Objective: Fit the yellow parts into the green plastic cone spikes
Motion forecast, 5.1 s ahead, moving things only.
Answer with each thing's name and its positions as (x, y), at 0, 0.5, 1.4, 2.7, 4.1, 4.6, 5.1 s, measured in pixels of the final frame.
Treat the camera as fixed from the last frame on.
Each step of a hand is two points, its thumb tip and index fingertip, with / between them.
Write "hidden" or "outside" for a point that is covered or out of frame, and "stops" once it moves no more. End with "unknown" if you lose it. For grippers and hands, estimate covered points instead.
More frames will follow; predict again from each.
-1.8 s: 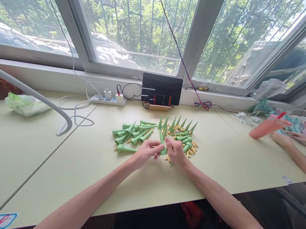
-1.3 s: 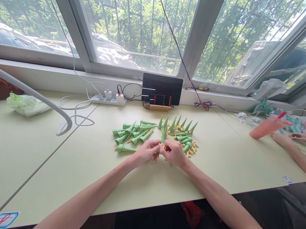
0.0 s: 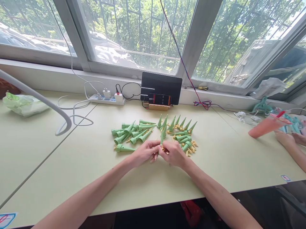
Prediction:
green plastic cone spike: (162, 139) (163, 139) (150, 136) (151, 142) (150, 146) (150, 148) (151, 149)
yellow plastic stem part: (163, 149) (163, 147) (155, 139) (156, 142) (154, 147) stops
left hand: (164, 147)/(166, 152) (163, 142)/(161, 151) (154, 132)/(151, 138) (156, 137)/(154, 142) (154, 140)/(153, 134) (154, 136)/(154, 137) (156, 138)/(157, 142)
right hand: (161, 147)/(167, 154) (159, 146)/(170, 152) (160, 141)/(165, 148) (159, 143)/(155, 145) (160, 145)/(158, 145) (162, 141)/(158, 141) (162, 140)/(158, 139)

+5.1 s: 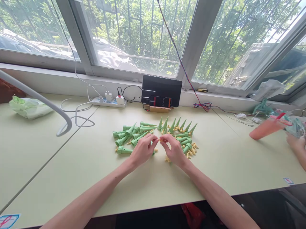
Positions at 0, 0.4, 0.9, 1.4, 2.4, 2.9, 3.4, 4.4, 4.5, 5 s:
green plastic cone spike: (152, 151) (152, 151) (152, 151) (153, 148) (153, 144) (154, 144) (155, 143) (155, 139) stops
yellow plastic stem part: (156, 151) (156, 151) (156, 151) (156, 151) (159, 145) (157, 141) stops
small yellow plastic piece: (159, 139) (161, 141) (163, 136) (167, 134) (162, 134) (164, 135) (163, 137) (161, 138) stops
left hand: (157, 139)/(158, 143) (158, 140)/(158, 144) (154, 137)/(153, 146) (157, 142)/(156, 145) (156, 142)/(157, 146) (154, 139)/(156, 141) (154, 138)/(157, 140) (158, 145)/(161, 135) stops
right hand: (163, 142)/(159, 141) (160, 144)/(158, 140) (165, 138)/(163, 139) (170, 136)/(167, 136) (164, 140)/(163, 136) (167, 138)/(164, 139) (165, 139)/(162, 141) (162, 141)/(160, 140) stops

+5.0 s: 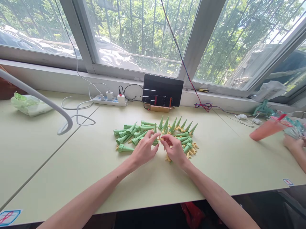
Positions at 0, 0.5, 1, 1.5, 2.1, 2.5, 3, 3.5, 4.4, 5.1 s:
right hand: (162, 140)/(160, 140) (162, 140)/(161, 142) (163, 139)/(166, 146) (163, 140)/(163, 143) (163, 140)/(162, 142) (164, 138)/(166, 147) (161, 141)/(160, 140) (163, 139)/(164, 147) stops

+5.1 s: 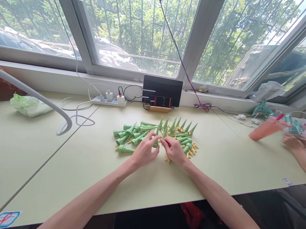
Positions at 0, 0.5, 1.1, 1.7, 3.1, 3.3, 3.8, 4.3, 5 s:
right hand: (162, 140)/(164, 147) (161, 142)/(160, 142) (162, 140)/(164, 148) (162, 141)/(162, 143) stops

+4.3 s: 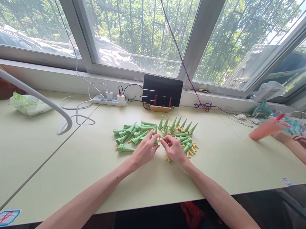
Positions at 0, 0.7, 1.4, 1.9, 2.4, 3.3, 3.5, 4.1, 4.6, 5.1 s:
green plastic cone spike: (156, 137) (155, 137) (155, 138) (157, 138) (157, 139) (158, 141) (158, 141) (158, 140) (156, 141) (158, 146)
yellow plastic stem part: (159, 140) (158, 140) (158, 140) (158, 144) (159, 145) (160, 147) (159, 147) (159, 146) (160, 143) hidden
left hand: (157, 145)/(161, 139) (158, 145)/(161, 139) (158, 144)/(162, 136) (163, 146)/(162, 135) (160, 149)/(163, 136) (160, 151)/(164, 138) (161, 151)/(164, 138) (161, 151)/(164, 136) (158, 147)/(159, 129) (158, 151)/(162, 133)
right hand: (161, 141)/(162, 144) (162, 141)/(162, 145) (161, 141)/(162, 144) (158, 145)/(160, 146) (157, 146)/(159, 142) (159, 148)/(161, 147) (159, 148)/(161, 147) (158, 148)/(160, 146) (163, 138)/(162, 138) (162, 141)/(161, 143)

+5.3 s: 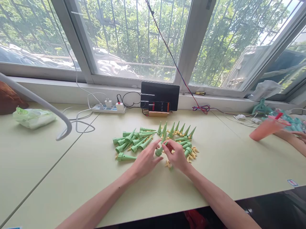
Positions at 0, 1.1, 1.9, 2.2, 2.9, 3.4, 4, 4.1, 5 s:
green plastic cone spike: (160, 150) (170, 143) (169, 141) stops
left hand: (161, 156)/(162, 139) (159, 154)/(162, 156) (160, 156)/(162, 159) (160, 156)/(162, 160) (160, 157)/(162, 161) stops
right hand: (164, 145)/(164, 147) (173, 138)/(173, 140) (171, 137)/(170, 138) (174, 138)/(171, 136) (175, 138)/(172, 141) (174, 138)/(172, 141) (173, 139)/(172, 141) (174, 139)/(173, 142) (177, 146)/(178, 151)

